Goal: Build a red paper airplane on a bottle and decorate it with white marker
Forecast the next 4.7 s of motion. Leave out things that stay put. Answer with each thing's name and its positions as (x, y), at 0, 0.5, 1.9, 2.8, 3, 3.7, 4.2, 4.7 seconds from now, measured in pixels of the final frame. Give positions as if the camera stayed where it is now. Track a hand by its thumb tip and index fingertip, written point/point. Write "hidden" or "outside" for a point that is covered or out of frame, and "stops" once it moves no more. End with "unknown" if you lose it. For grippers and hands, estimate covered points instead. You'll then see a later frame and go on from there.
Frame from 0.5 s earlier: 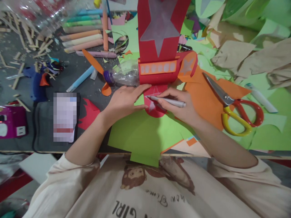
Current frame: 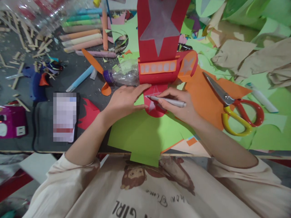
white marker pen: (167, 101) (169, 102) (175, 100) (168, 101) (168, 101) (171, 100) (181, 97) (174, 100)
right hand: (157, 101)/(159, 103) (158, 102)/(159, 104) (162, 97)/(166, 102) (159, 101)/(162, 105) (160, 100)/(163, 104) (161, 100)/(165, 103) (169, 93)/(168, 95) (161, 100)/(163, 100)

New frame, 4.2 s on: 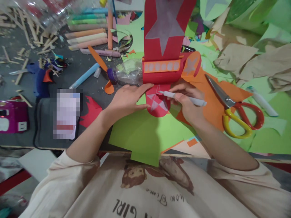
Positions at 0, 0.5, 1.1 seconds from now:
white marker pen: (183, 97) (176, 101) (177, 100)
right hand: (172, 93)/(170, 95) (163, 100)/(165, 100) (163, 99)/(164, 101)

